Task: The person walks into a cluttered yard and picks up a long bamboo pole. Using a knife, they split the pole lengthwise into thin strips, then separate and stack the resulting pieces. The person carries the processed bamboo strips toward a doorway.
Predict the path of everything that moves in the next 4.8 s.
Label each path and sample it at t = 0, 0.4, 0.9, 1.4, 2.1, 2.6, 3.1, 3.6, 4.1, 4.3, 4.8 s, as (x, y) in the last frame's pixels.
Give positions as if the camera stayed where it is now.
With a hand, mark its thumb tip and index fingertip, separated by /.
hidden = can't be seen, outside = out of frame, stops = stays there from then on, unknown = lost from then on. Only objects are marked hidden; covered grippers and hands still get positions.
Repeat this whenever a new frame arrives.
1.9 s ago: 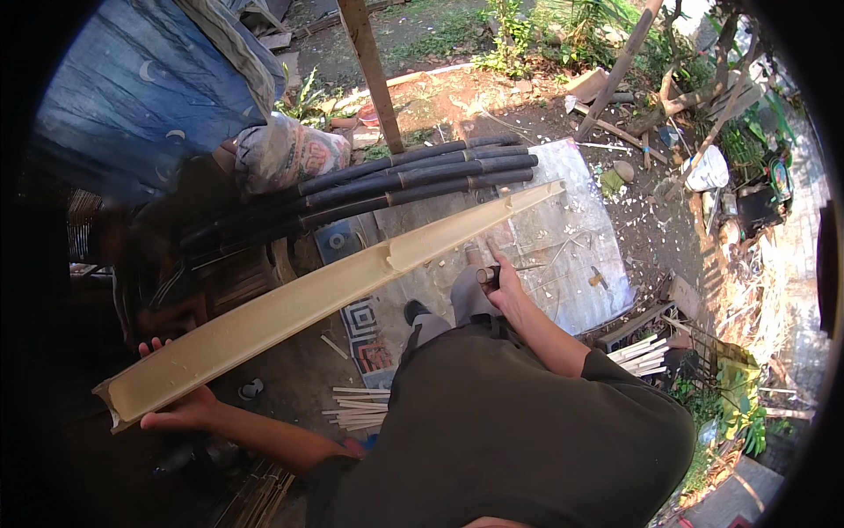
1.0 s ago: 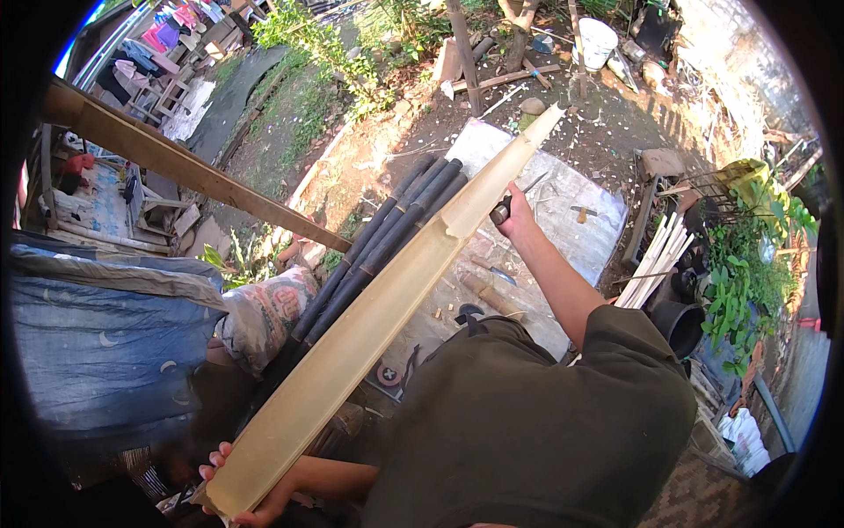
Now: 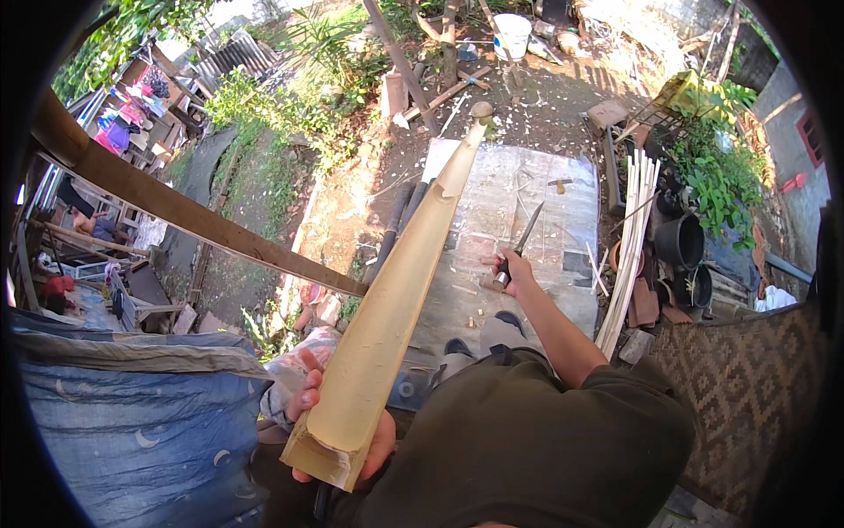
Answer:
long split bamboo pole: (402, 284) (544, 365) (759, 291) (740, 348) (738, 343) (728, 357) (704, 369) (692, 384) (675, 385) (671, 384) (676, 380)
machete with black handle: (522, 240) (580, 282) (726, 300) (739, 356) (721, 369) (728, 397) (726, 405) (724, 393) (693, 396) (681, 399) (683, 393)
left hand: (364, 481)/(296, 475) (499, 491)/(408, 481) (746, 331)/(760, 251) (727, 369)/(750, 325) (719, 371)/(741, 329) (708, 383)/(731, 346) (683, 394)/(705, 363) (670, 411)/(691, 375) (655, 411)/(674, 376) (650, 413)/(669, 373) (653, 412)/(673, 368)
right hand: (503, 247)/(501, 252) (562, 297)/(563, 304) (681, 374)/(691, 349) (701, 431)/(715, 409) (668, 452)/(688, 423) (671, 475)/(681, 456) (682, 465)/(684, 444) (677, 462)/(691, 442) (670, 451)/(684, 436) (666, 446)/(682, 431) (671, 440)/(685, 427)

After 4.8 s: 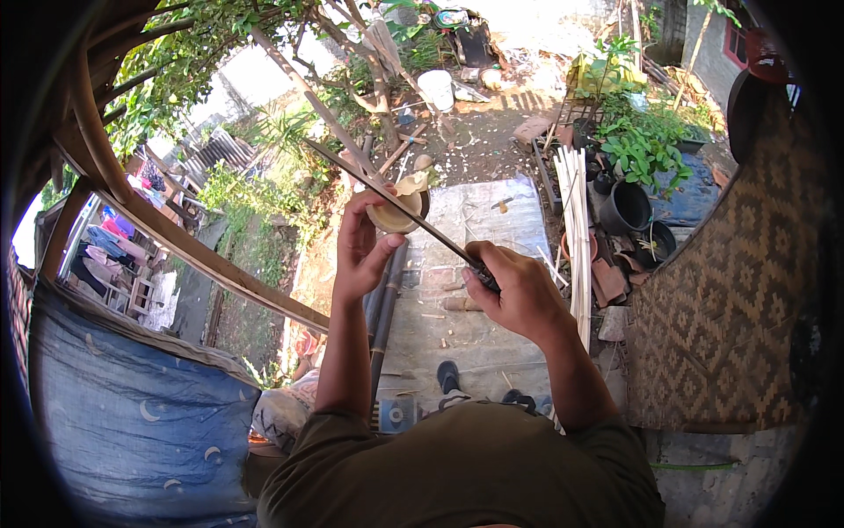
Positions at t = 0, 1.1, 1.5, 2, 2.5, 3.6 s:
long split bamboo pole: (400, 207) (455, 182) (445, 184) (439, 177) (444, 169) (460, 129)
machete with black handle: (406, 211) (475, 201) (447, 208) (442, 201) (442, 184) (462, 154)
left hand: (403, 238)/(382, 197) (458, 212)/(441, 178) (447, 212)/(428, 175) (437, 204)/(422, 169) (444, 198)/(430, 163) outside
right hand: (470, 275)/(477, 258) (487, 298)/(496, 270) (466, 299)/(476, 269) (460, 291)/(471, 261) (457, 282)/(472, 253) (471, 244)/(480, 231)

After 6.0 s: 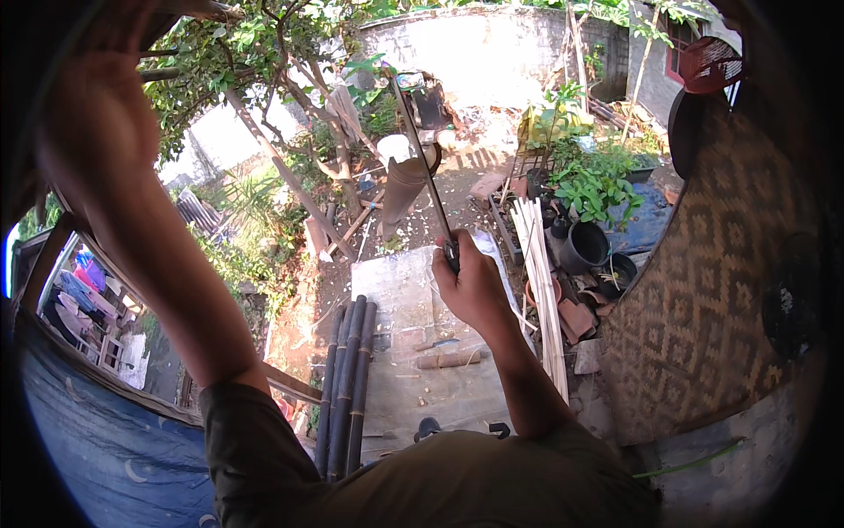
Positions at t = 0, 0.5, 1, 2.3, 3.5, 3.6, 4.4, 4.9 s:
long split bamboo pole: (405, 182) (412, 213) (398, 233) (425, 187) (335, 158) (337, 156) (346, 116) (269, 172)
machete with black handle: (427, 178) (426, 229) (413, 258) (429, 209) (380, 177) (384, 181) (372, 158) (348, 252)
right hand: (439, 255)/(448, 245) (441, 287)/(448, 279) (441, 319)/(446, 308) (441, 259)/(445, 252) (385, 200)/(396, 210) (385, 206)/(396, 216) (396, 176)/(400, 179) (376, 297)/(373, 284)

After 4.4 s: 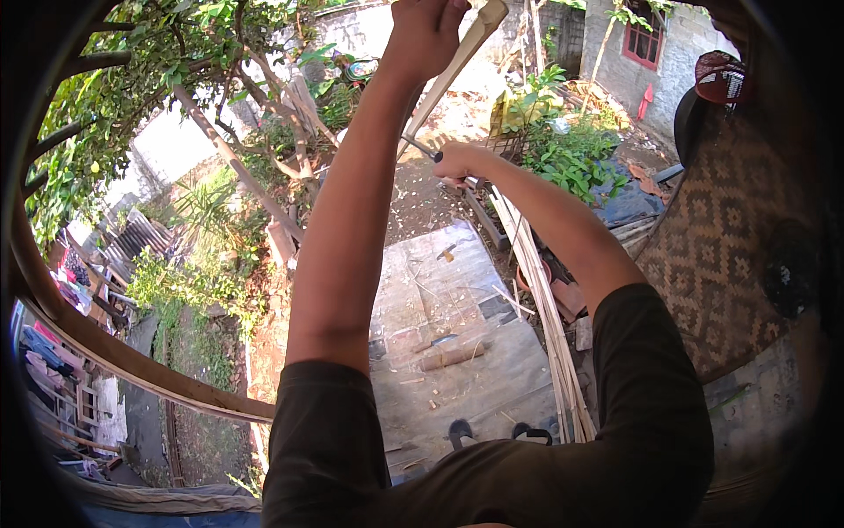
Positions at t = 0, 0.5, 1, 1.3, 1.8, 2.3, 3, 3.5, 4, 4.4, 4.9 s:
long split bamboo pole: (438, 90) (346, 160) (340, 275) (322, 292) (404, 347) (419, 345) (408, 361) (407, 371) (416, 345) (422, 337) (439, 270)
machete with black handle: (419, 147) (444, 273) (491, 269) (521, 246) (405, 357) (424, 369) (405, 365) (402, 374) (411, 340) (426, 327) (455, 241)
left hand: (487, 0)/(470, 17) (350, 116)/(308, 89) (307, 278)/(281, 268) (271, 309)/(249, 300) (400, 369)/(374, 363) (421, 371)/(382, 359) (409, 395)/(378, 416) unknown
right hand: (451, 170)/(455, 173) (496, 328)/(477, 310) (550, 336)/(528, 310) (556, 321)/(533, 301) (510, 354)/(503, 334) (520, 348)/(510, 330) (501, 329)/(496, 313) (504, 334)/(495, 314) (495, 313)/(487, 295) (515, 297)/(511, 279) (528, 209)/(526, 189)

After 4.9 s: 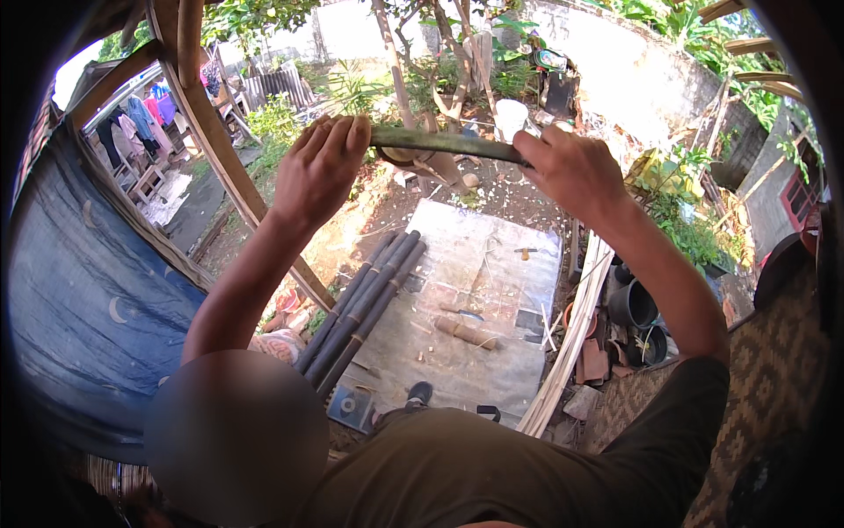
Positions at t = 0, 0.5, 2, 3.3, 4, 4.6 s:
long split bamboo pole: (429, 164) (426, 161) (578, 157) (597, 209) (609, 223) (615, 227)
machete with black handle: (442, 143) (459, 154) (628, 252) (601, 229) stops
left hand: (355, 135)/(364, 113) (411, 71)/(410, 45) (600, 123)/(603, 118) (584, 211)/(589, 203) (590, 231)/(595, 221) (594, 232)/(601, 219)
right hand: (522, 161)/(528, 146) (511, 185)/(521, 176) (591, 311)/(608, 288) (546, 306)/(569, 283) (546, 314)/(575, 294) (547, 310)/(577, 292)

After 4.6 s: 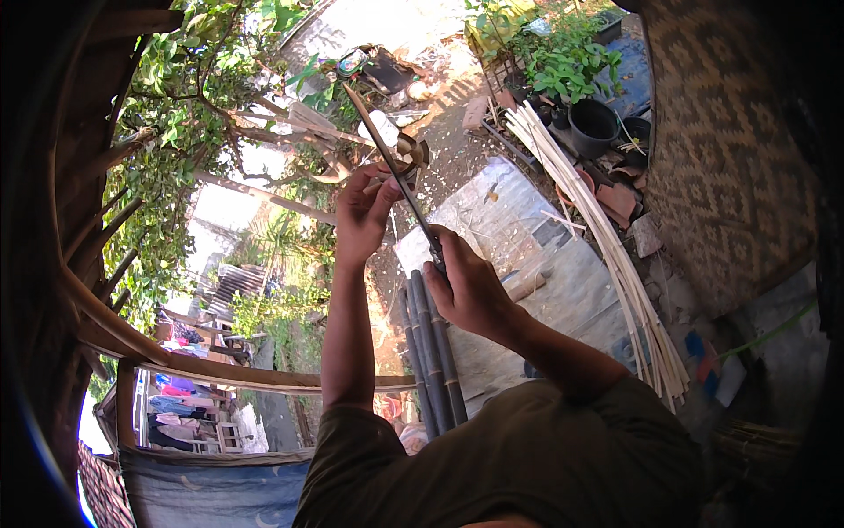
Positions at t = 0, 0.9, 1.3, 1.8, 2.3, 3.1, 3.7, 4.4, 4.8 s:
long split bamboo pole: (406, 158) (404, 156) (411, 150) (418, 143) (429, 147) (426, 184) (399, 148) (299, 263) (321, 281)
machete with black handle: (396, 174) (392, 175) (398, 171) (407, 158) (431, 148) (441, 214) (397, 144) (547, 265) (580, 268)
left hand: (395, 184)/(392, 168) (385, 179)/(390, 164) (392, 173)/(396, 159) (404, 166)/(403, 150) (379, 120)/(389, 119) (488, 130)/(490, 116) (375, 143)/(375, 136) (201, 355)/(191, 324) (213, 395)/(205, 379)
right hand: (432, 267)/(436, 230) (424, 264)/(430, 229) (430, 258)/(436, 224) (428, 251)/(440, 215) (444, 240)/(449, 222) (459, 273)/(462, 256) (438, 210)/(447, 195) (545, 287)/(557, 273) (585, 276)/(586, 276)

